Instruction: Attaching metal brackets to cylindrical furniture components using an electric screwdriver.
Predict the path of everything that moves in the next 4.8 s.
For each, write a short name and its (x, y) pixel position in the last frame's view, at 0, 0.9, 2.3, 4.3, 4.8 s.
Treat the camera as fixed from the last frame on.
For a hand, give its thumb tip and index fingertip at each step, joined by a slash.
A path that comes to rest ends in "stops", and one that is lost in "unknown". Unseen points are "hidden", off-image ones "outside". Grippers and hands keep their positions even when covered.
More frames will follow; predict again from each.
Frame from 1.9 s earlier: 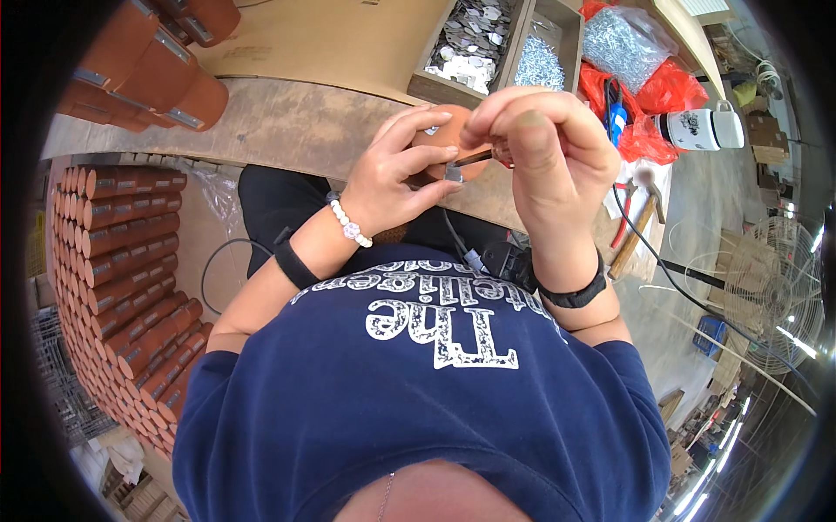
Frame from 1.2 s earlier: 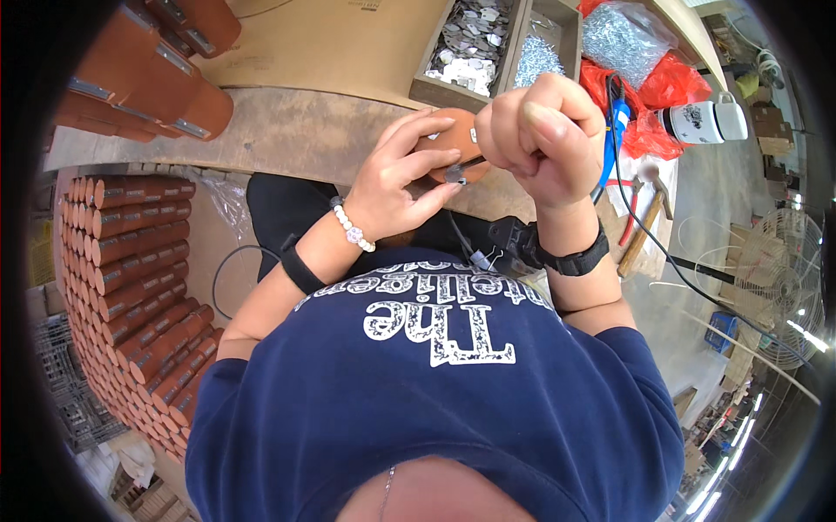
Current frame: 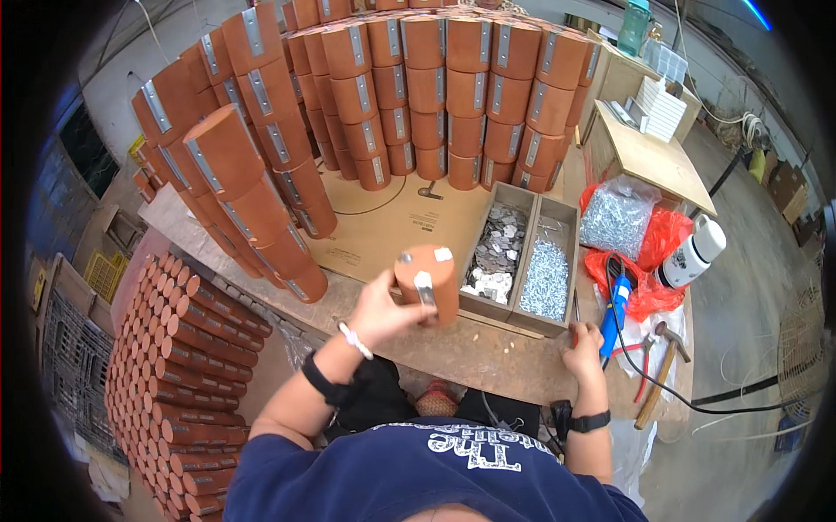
terracotta-colored cylinder with metal strips: (427, 282) (405, 174) stops
terracotta-colored cylinder with metal strips: (225, 150) (225, 150) (354, 204) (500, 349) (500, 349)
blue electric screwdriver: (614, 313) (614, 313) (614, 313) (680, 377) (676, 378)
left hand: (430, 311)/(410, 275) (415, 187)/(387, 176) (406, 255)/(327, 191) (533, 291)/(534, 284) (535, 293)/(531, 286)
right hand: (567, 344)/(571, 328) (512, 375)/(536, 371) (553, 354)/(569, 349) (691, 379)/(705, 324) (701, 379)/(716, 325)

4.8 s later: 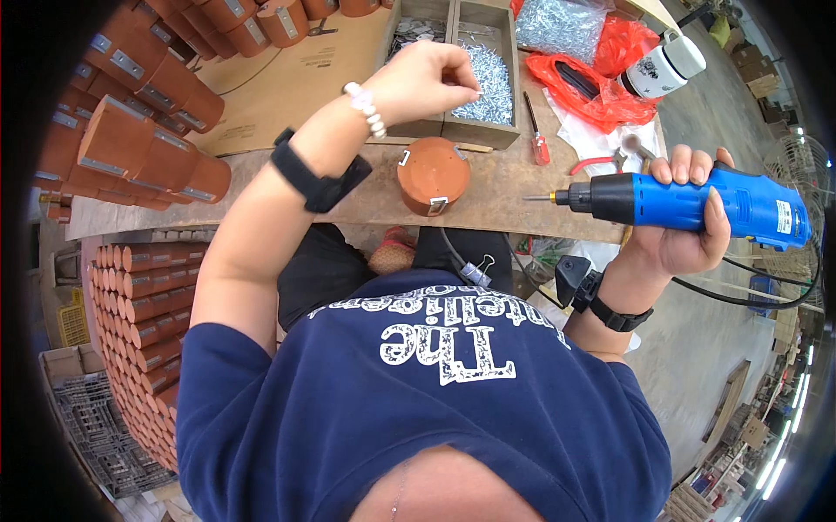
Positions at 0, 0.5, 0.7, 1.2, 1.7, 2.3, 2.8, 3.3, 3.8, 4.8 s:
blue electric screwdriver: (692, 205) (669, 188) (648, 186) (647, 187) (652, 198) (679, 202) (686, 212) (677, 209) (659, 200) (630, 172)
small silver screw: (478, 94) (424, 159) (431, 175) (437, 173) (451, 190) (478, 177) (494, 182) (491, 179) (466, 195) (425, 192)
left hand: (469, 101)/(463, 93) (411, 168)/(421, 156) (418, 177)/(430, 170) (425, 173)/(438, 171) (443, 190)/(450, 191) (417, 71)/(423, 65) (416, 76)/(417, 70) (428, 163)/(441, 153) (432, 213)/(433, 194) (437, 206)/(434, 189)
right hand: (716, 213)/(727, 148) (714, 207)/(732, 134) (692, 205)/(716, 123) (675, 197)/(713, 117) (683, 226)/(726, 118) (708, 226)/(737, 147) (707, 228)/(735, 159) (707, 224)/(730, 158) (682, 211)/(706, 140) (534, 164)/(594, 82)

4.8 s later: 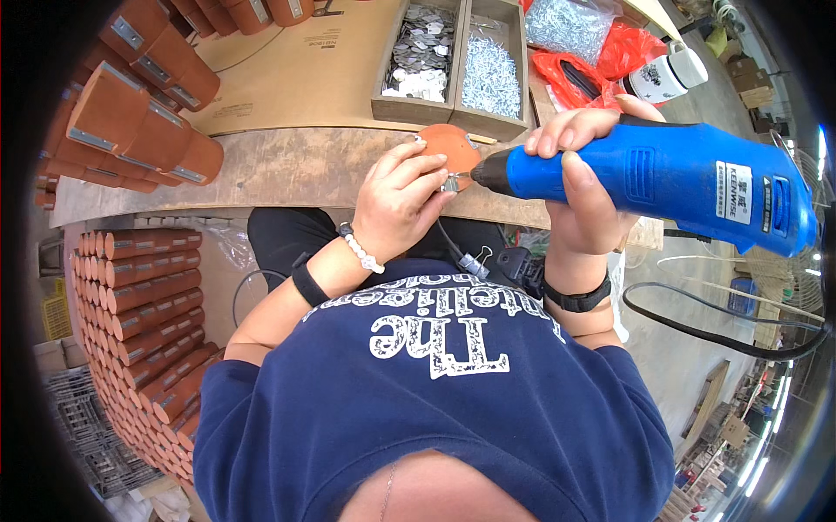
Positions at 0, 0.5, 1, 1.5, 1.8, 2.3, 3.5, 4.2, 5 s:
blue electric screwdriver: (653, 174) (651, 169) (648, 150) (642, 132) (614, 83) (627, 95) (639, 102) (672, 156) (693, 202)
small flat metal bracket: (449, 184) (451, 184) (452, 187) (452, 186) (453, 184) hidden (446, 185) (425, 166) (420, 165)
right hand: (570, 158)/(627, 88) (563, 157)/(621, 82) (540, 147)/(599, 75) (521, 137)/(570, 68) (500, 111)/(532, 50) (515, 115)/(550, 53) (571, 107)/(589, 53) unknown

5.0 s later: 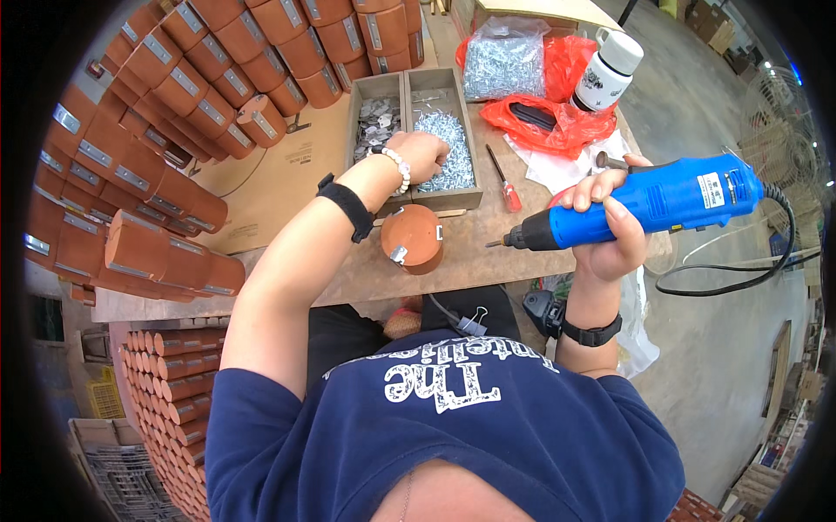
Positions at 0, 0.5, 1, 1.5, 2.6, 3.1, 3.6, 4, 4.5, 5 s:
blue electric screwdriver: (643, 206) (644, 210) (602, 204) (589, 217) (616, 241) (623, 218) (630, 217) (619, 215) (629, 216) (636, 217)
small silver screw: hidden (416, 189) (426, 250) (422, 263) (455, 282) (459, 273) stops
left hand: (435, 173)/(435, 166) (410, 194)/(411, 189) (411, 257)/(408, 254) (415, 270)/(418, 263) (446, 289)/(442, 286) (455, 280)/(448, 278) (462, 277)/(447, 271) (461, 276)/(445, 271) (457, 281)/(443, 273) (455, 274)/(447, 270)
right hand: (617, 209)/(631, 151) (622, 216)/(633, 147) (620, 212)/(616, 124) (590, 233)/(592, 129) (580, 268)/(601, 158) (591, 240)/(607, 146) (603, 235)/(620, 145) (597, 233)/(611, 145) (598, 235)/(611, 154) (596, 239)/(613, 157)

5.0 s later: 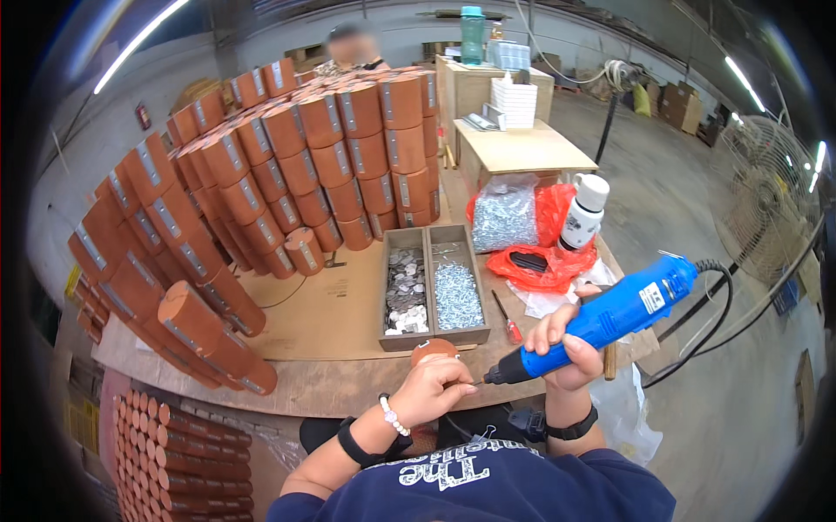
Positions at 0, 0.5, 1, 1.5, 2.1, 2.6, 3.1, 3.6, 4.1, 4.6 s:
blue electric screwdriver: (601, 321) (616, 324) (618, 320) (612, 318) (612, 323) (605, 328) (616, 330) (620, 330) (624, 330) (617, 328)
small silver screw: (474, 384) (475, 374) (473, 367) (474, 363) (476, 366) (474, 368) (483, 366) stops
left hand: (472, 389)/(465, 385) (473, 390)/(465, 348) (461, 373)/(428, 332) (449, 381)/(427, 341) (440, 391)/(409, 339) (419, 351)/(398, 310) (412, 290)/(416, 279) (417, 294)/(415, 288) (412, 297)/(412, 291) (434, 357)/(435, 352)
right hand: (573, 342)/(582, 284) (590, 339)/(605, 280) (591, 332)/(609, 277) (591, 330)/(606, 278) (592, 332)/(602, 280) (602, 331)/(609, 274) (614, 334)/(628, 278) (614, 332)/(626, 280) (614, 335)/(626, 281) (608, 332)/(618, 278)

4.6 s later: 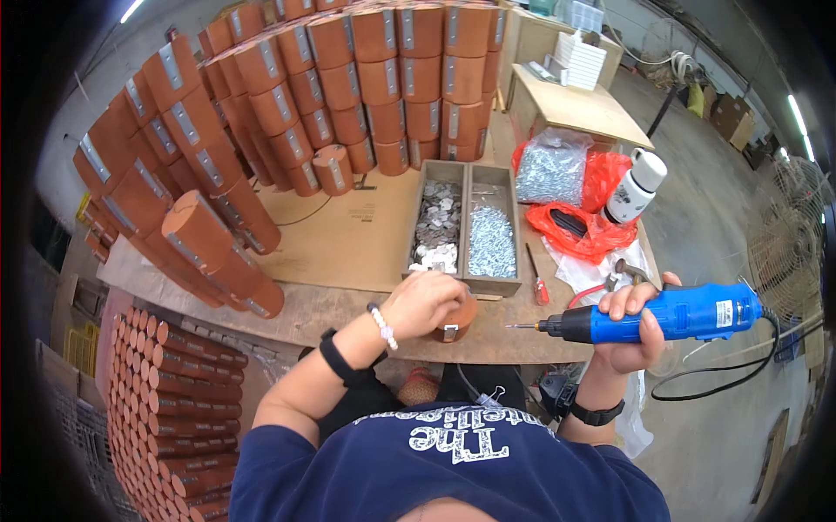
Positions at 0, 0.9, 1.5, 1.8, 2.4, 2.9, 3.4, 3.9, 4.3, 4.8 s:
blue electric screwdriver: (657, 317) (645, 319) (636, 315) (616, 303) (574, 273) (570, 266) (550, 245) (540, 228) stops
small silver screw: (511, 326) (505, 329) (492, 329) (473, 329) (447, 318) hidden hidden hidden hidden hidden
left hand: (454, 304)/(457, 298) (445, 313)/(450, 310) (444, 330)/(444, 312) stops
right hand: (649, 320)/(668, 265) (658, 320)/(673, 264) (643, 314)/(658, 257) (613, 309)/(625, 246) (512, 280)/(547, 224) (498, 283)/(526, 227) (472, 276)/(494, 223) (467, 264)/(489, 218) (463, 265)/(486, 219) (462, 270)/(482, 223)

